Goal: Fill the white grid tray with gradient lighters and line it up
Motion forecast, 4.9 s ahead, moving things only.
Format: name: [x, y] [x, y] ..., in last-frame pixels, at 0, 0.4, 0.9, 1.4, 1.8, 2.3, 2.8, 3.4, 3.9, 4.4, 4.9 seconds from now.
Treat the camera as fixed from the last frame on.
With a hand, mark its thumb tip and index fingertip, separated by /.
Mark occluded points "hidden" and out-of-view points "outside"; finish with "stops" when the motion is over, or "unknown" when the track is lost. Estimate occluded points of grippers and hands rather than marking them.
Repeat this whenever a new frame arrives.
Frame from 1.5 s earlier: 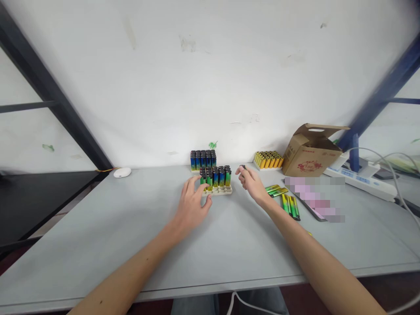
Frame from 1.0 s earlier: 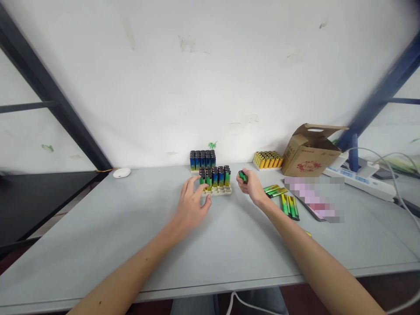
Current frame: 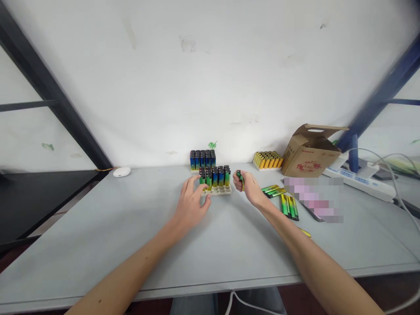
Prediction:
green-yellow gradient lighter: [240, 178] [235, 180] [233, 179] [223, 181] [221, 183] [217, 182] stops
green-yellow gradient lighter: [270, 188] [270, 188] [270, 188] [270, 188] [270, 188] [270, 188] [270, 188] [270, 188] [251, 180] [238, 181] [244, 170]
right hand: [239, 173]/[240, 182] [234, 176]/[234, 185] [233, 177]/[231, 183] [222, 185]/[216, 183] [221, 185]/[216, 180] [219, 185]/[218, 180] [219, 184]/[219, 174] [242, 182]/[245, 176] [240, 184]/[238, 170] [245, 184]/[242, 182] [244, 172]/[243, 169]

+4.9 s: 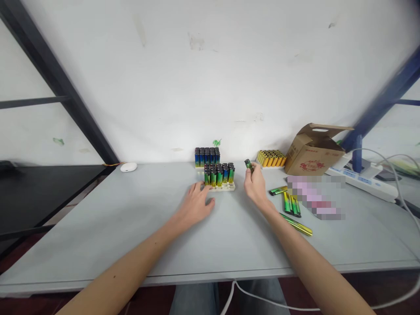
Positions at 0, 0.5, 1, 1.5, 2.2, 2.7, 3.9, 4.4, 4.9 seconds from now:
green-yellow gradient lighter: [249, 166] [245, 175] [245, 175] [242, 166] [232, 171] [227, 177] stops
green-yellow gradient lighter: [278, 190] [278, 190] [278, 190] [278, 190] [278, 190] [278, 190] hidden [246, 183] [246, 176]
right hand: [248, 169]/[246, 166] [246, 169]/[246, 182] [244, 170]/[246, 179] [241, 161]/[241, 172] [230, 171]/[228, 170] [228, 179]/[226, 174] [250, 181]/[241, 172] [254, 187]/[240, 179] [251, 180]/[245, 174]

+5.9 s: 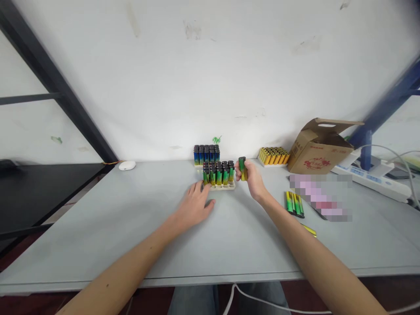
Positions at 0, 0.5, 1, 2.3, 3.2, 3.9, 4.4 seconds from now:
green-yellow gradient lighter: [243, 169] [241, 173] [242, 173] [246, 168] [235, 172] [232, 176] [232, 176]
right hand: [244, 160]/[237, 168] [241, 162]/[238, 174] [241, 165]/[242, 176] [250, 158]/[242, 168] [234, 172]/[235, 166] [234, 176]/[240, 168] [267, 192]/[272, 191]

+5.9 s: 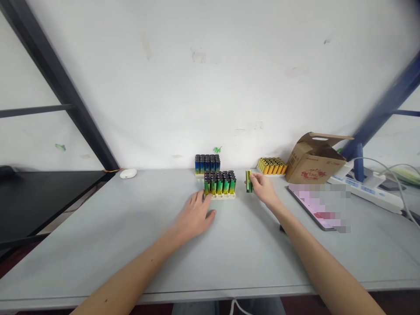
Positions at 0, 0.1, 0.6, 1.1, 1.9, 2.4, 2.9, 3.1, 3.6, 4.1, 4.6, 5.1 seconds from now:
green-yellow gradient lighter: [248, 181] [251, 178] [249, 180] [250, 179] [251, 182] [252, 182] [250, 183] [248, 184] [237, 193] [223, 201] [208, 192] [208, 190]
left hand: [213, 210]/[213, 197] [213, 210]/[214, 197] [213, 211]/[214, 197] [213, 210]/[214, 196] [213, 210]/[214, 196] [213, 210]/[214, 197] [213, 210]/[214, 196] [213, 211]/[215, 197] [208, 200]/[210, 201] [216, 199]/[218, 192] [210, 194]/[209, 191] [209, 191]/[207, 189]
right hand: [250, 176]/[248, 180] [252, 173]/[251, 174] [249, 176]/[252, 175] [247, 179]/[250, 178] [246, 179]/[243, 178] [252, 176]/[254, 185] [249, 178]/[250, 186] [247, 178]/[248, 188] [236, 186]/[234, 192] [223, 198]/[219, 199] [245, 179]/[242, 179] [252, 183]/[252, 181]

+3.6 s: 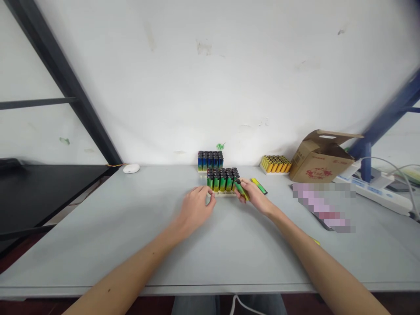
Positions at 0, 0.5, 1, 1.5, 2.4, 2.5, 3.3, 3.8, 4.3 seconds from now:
green-yellow gradient lighter: [241, 190] [227, 198] [211, 189] stops
green-yellow gradient lighter: [259, 186] [259, 186] [257, 183] [256, 181] [257, 185] [255, 180] [261, 173] [256, 178] [258, 177]
left hand: [211, 196]/[213, 198] [220, 196]/[221, 189] [213, 191]/[212, 188] [212, 188]/[210, 186] [208, 188]/[201, 182] [207, 188]/[201, 182] [204, 189]/[203, 182] [216, 200]/[219, 201] [229, 224]/[236, 211]
right hand: [240, 183]/[238, 190] [227, 195]/[222, 196] [248, 177]/[246, 177] [255, 181]/[255, 179] [255, 187]/[258, 186] [253, 185]/[257, 183] [257, 174]/[258, 170] [256, 173]/[247, 172] [255, 173]/[252, 172]

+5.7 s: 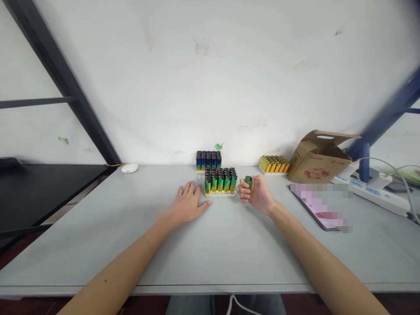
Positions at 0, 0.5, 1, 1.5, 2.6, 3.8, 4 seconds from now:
green-yellow gradient lighter: [249, 184] [245, 185] [244, 186] [244, 186] [221, 189] [218, 187] [216, 186]
right hand: [248, 178]/[249, 187] [244, 180]/[244, 186] [243, 181]/[244, 187] [244, 177]/[241, 186] [224, 191]/[220, 186] [223, 189]/[217, 184] [224, 188]/[216, 182]

